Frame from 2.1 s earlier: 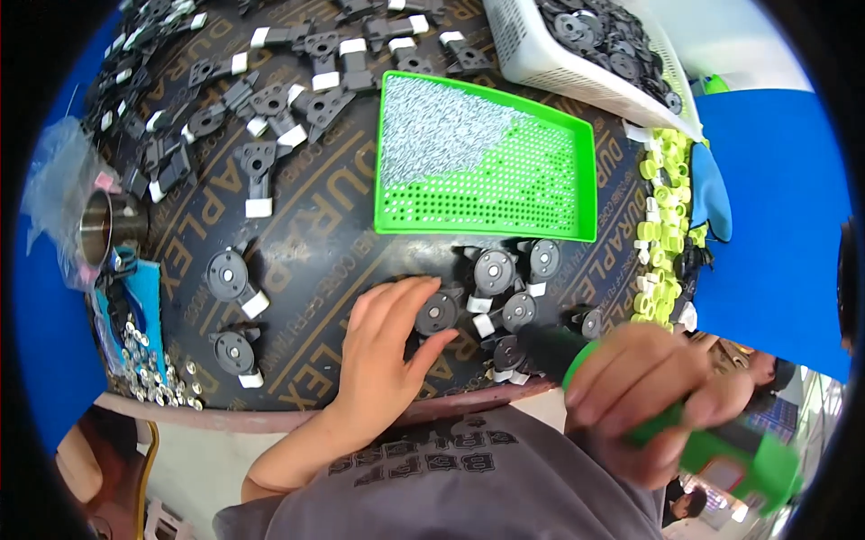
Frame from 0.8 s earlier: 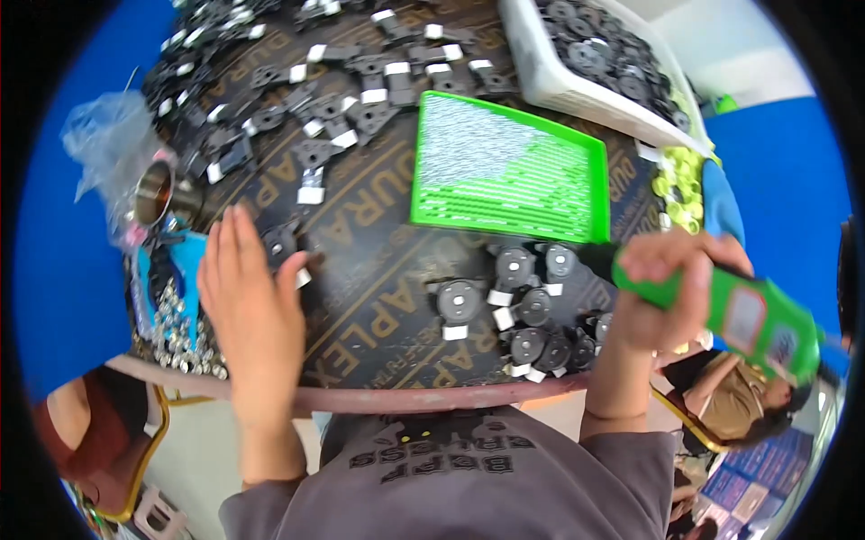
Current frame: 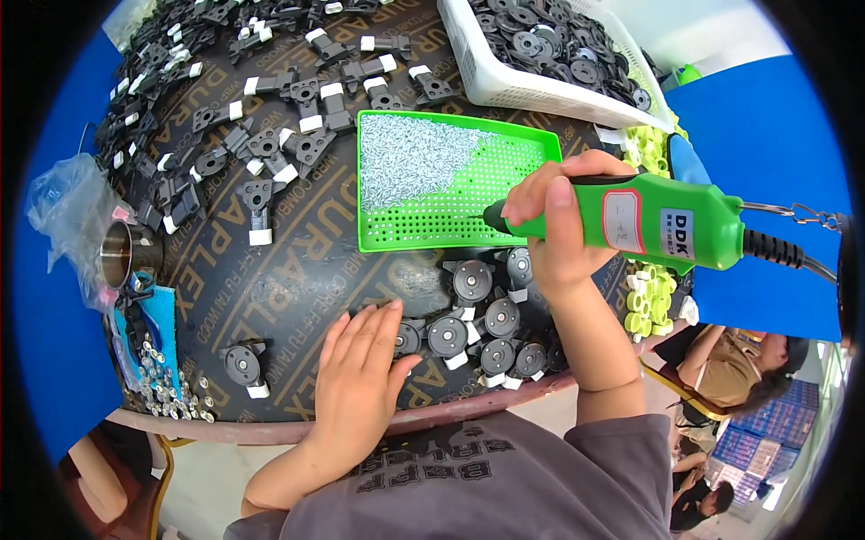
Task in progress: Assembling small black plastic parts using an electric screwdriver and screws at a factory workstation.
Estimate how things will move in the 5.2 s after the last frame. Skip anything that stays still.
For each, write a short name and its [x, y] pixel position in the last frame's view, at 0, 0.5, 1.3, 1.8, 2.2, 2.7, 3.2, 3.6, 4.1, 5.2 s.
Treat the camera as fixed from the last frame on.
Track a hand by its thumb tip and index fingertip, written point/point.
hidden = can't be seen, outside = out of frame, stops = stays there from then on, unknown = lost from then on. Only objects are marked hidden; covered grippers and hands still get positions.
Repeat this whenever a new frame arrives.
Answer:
green electric screwdriver: [622, 219] [584, 442] [565, 442] [529, 452] [627, 326] [610, 244] [548, 444] [499, 449] [568, 409] [526, 460]
left hand: [408, 359]/[392, 304] [408, 346]/[401, 298] [419, 353]/[402, 313] [420, 357]/[404, 316] [429, 364]/[401, 317] [426, 364]/[399, 314] [422, 361]/[400, 310] [417, 362]/[405, 312] [426, 361]/[398, 308] [418, 357]/[400, 302]
right hand: [549, 181]/[570, 155] [521, 451]/[580, 411] [509, 445]/[542, 407] [433, 431]/[448, 413] [585, 300]/[617, 257] [531, 207]/[554, 178] [512, 488]/[561, 436] [418, 436]/[439, 415] [542, 420]/[573, 378] [478, 483]/[516, 443]

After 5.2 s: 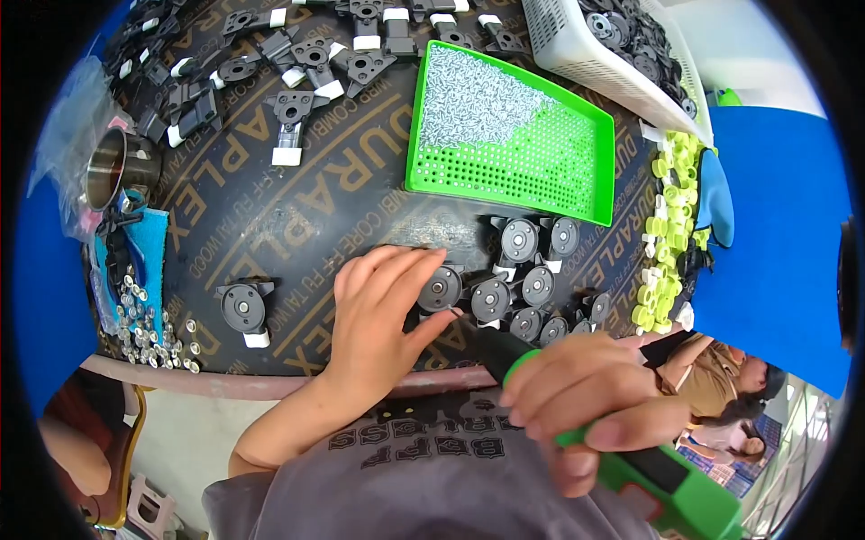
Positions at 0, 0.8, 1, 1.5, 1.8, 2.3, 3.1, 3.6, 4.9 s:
green electric screwdriver: [608, 439] [604, 430] [617, 434] [616, 450] [605, 456] [578, 452] [706, 252] [673, 209] [650, 315]
black disc assembly with white tab: [242, 308] [242, 308] [242, 308] [242, 308] [242, 308] [242, 308] [249, 302] [414, 241] [426, 246]
left hand: [440, 317]/[435, 254] [440, 318]/[439, 260] [438, 317]/[435, 285] [435, 313]/[433, 302] [438, 317]/[435, 288] [439, 313]/[435, 261] [263, 318]/[242, 267] [411, 267]/[420, 213] [438, 271]/[443, 222]
right hand: [549, 464]/[605, 422] [531, 436]/[578, 396] [543, 446]/[598, 410] [541, 464]/[603, 426] [524, 456]/[579, 429] [480, 436]/[517, 418] [674, 190]/[692, 174] [619, 153]/[643, 138] [504, 298]/[536, 270]

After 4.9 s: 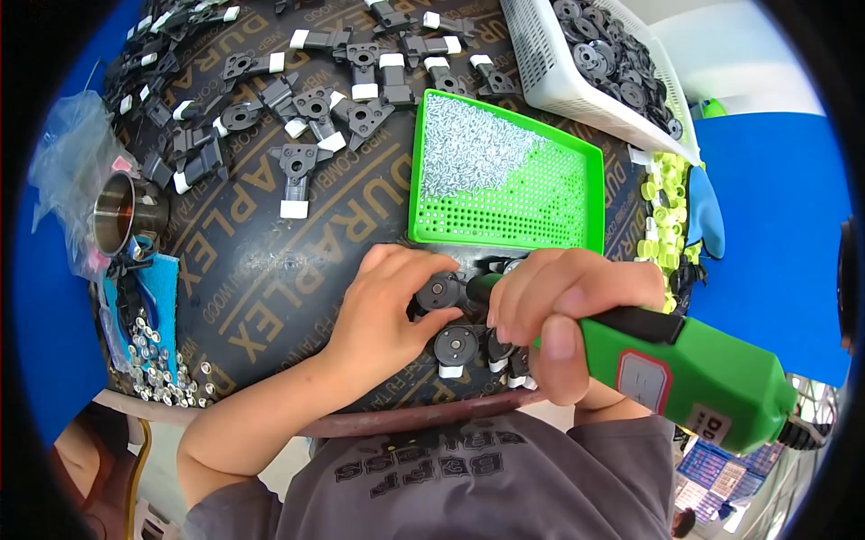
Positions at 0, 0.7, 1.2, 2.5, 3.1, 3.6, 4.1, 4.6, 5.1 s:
green electric screwdriver: [642, 358] [650, 285] [648, 290] [661, 331] [654, 295] [632, 410] [631, 399] [631, 405] [625, 380]
right hand: [515, 348]/[543, 324] [573, 239]/[601, 205] [590, 254]/[612, 215] [617, 312]/[644, 249] [598, 253]/[619, 214] [553, 417]/[599, 373] [553, 409]/[598, 359] [545, 408]/[593, 361] [530, 370]/[568, 328]

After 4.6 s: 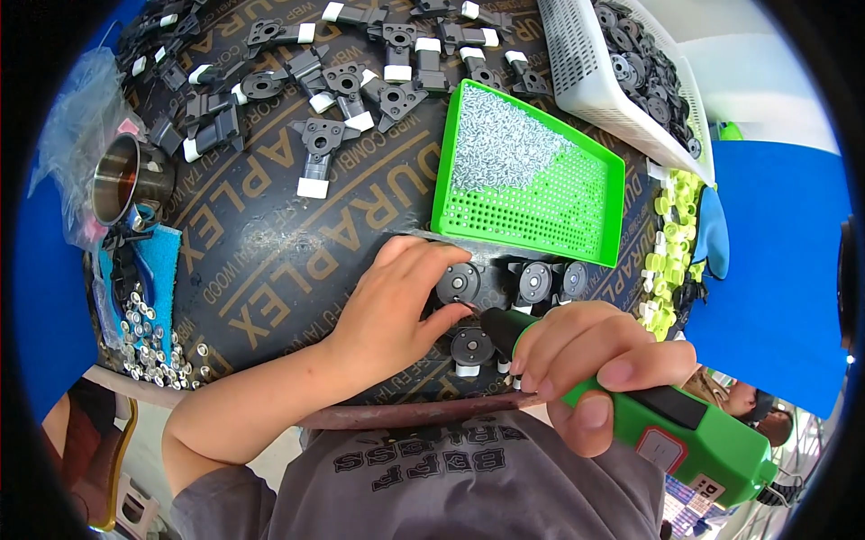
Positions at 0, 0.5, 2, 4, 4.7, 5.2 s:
green electric screwdriver: [638, 412] [637, 387] [708, 456] stops
black disc assembly with white tab: [458, 283] [459, 275] [514, 256] [452, 257] [225, 468] hidden
black disc assembly with white tab: [573, 279] [573, 279] [573, 279] [485, 253] [205, 452] hidden
bunch of black disc assemblies: [537, 290] [537, 290] [521, 344] hidden hidden hidden
left hand: [456, 307]/[464, 253] [464, 304]/[461, 253] [457, 352]/[507, 303] [422, 281]/[435, 248] [179, 437]/[191, 408] [281, 448]/[274, 395]
right hand: [572, 411]/[621, 368] [561, 373]/[600, 334] [501, 343]/[541, 300] [469, 276]/[504, 247] [245, 472]/[221, 459] [308, 352]/[301, 323]

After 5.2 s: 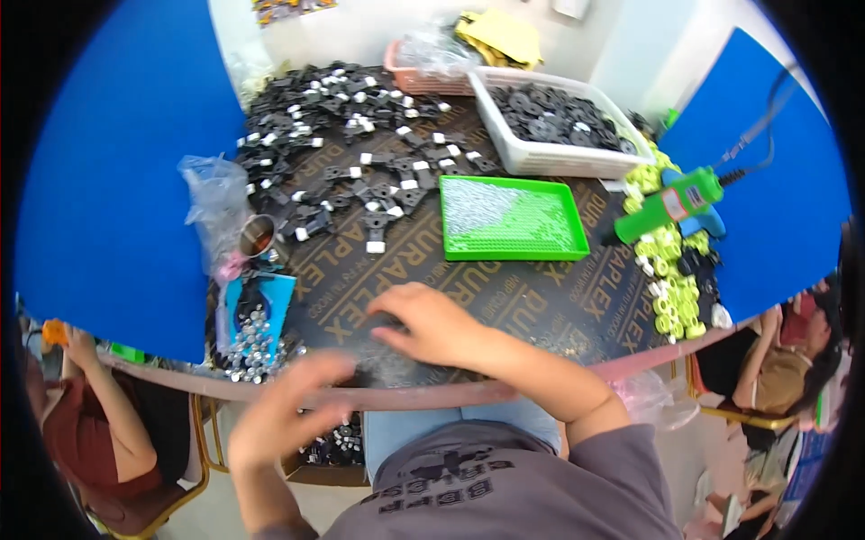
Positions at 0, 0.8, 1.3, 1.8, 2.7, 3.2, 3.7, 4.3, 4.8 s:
bunch of black brackets with white tips: [378, 196] [378, 196] [378, 196] [378, 196] [378, 196] [378, 196] [378, 196] [378, 196] [391, 229]
left hand: [344, 413]/[344, 366] [258, 146]/[230, 156] [316, 168]/[283, 157] [287, 156]/[252, 167] [270, 189]/[242, 193] [243, 181]/[232, 181] [274, 174]/[269, 177] [349, 146]/[325, 151] [409, 209]/[392, 186]
right hand: [370, 341]/[365, 322] [384, 387]/[375, 371] [385, 379]/[380, 367] [383, 372]/[377, 361] [385, 384]/[375, 369] [388, 387]/[379, 372] [378, 387]/[375, 370] [382, 385]/[376, 370] [434, 267]/[429, 258]

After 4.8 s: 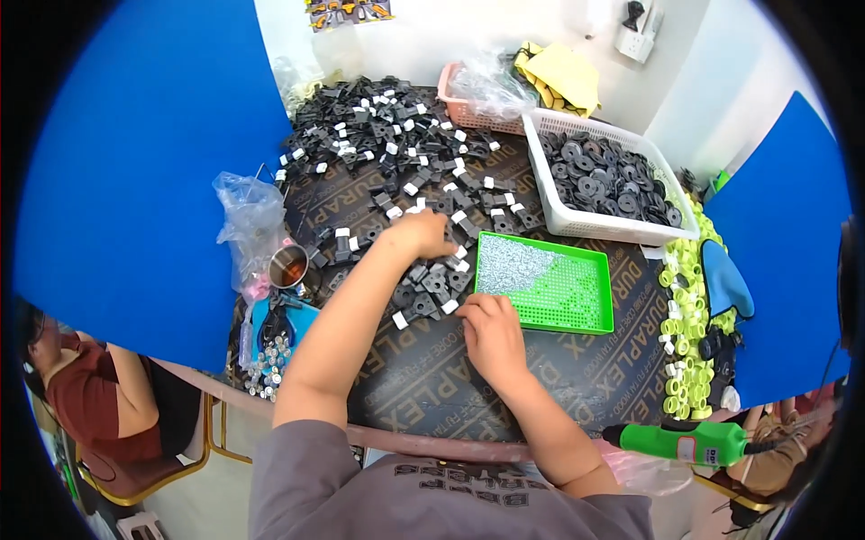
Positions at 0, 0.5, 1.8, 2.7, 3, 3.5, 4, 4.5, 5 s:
bunch of black brackets with white tips: [430, 281] [413, 318] [451, 369] [452, 370] [454, 369] [454, 368] [453, 367] [454, 369] [463, 369]
clear plastic bag of pink parts: [250, 229] [250, 229] [250, 229] [250, 229] [264, 229] [253, 188] [224, 151] [267, 205] [264, 226]
left hand: [452, 253]/[438, 223] [401, 352]/[393, 307] [229, 328]/[230, 320] [271, 284]/[239, 233] [271, 253]/[260, 230] [235, 172]/[232, 183] [193, 120]/[198, 130] [262, 209]/[258, 210] [400, 287]/[388, 250]
right hand: [466, 322]/[462, 314] [450, 325]/[453, 294] [494, 379]/[495, 355] [496, 377]/[496, 353] [494, 380]/[495, 354] [493, 379]/[494, 354] [494, 377]/[496, 352] [490, 379]/[494, 353] [492, 372]/[496, 351]

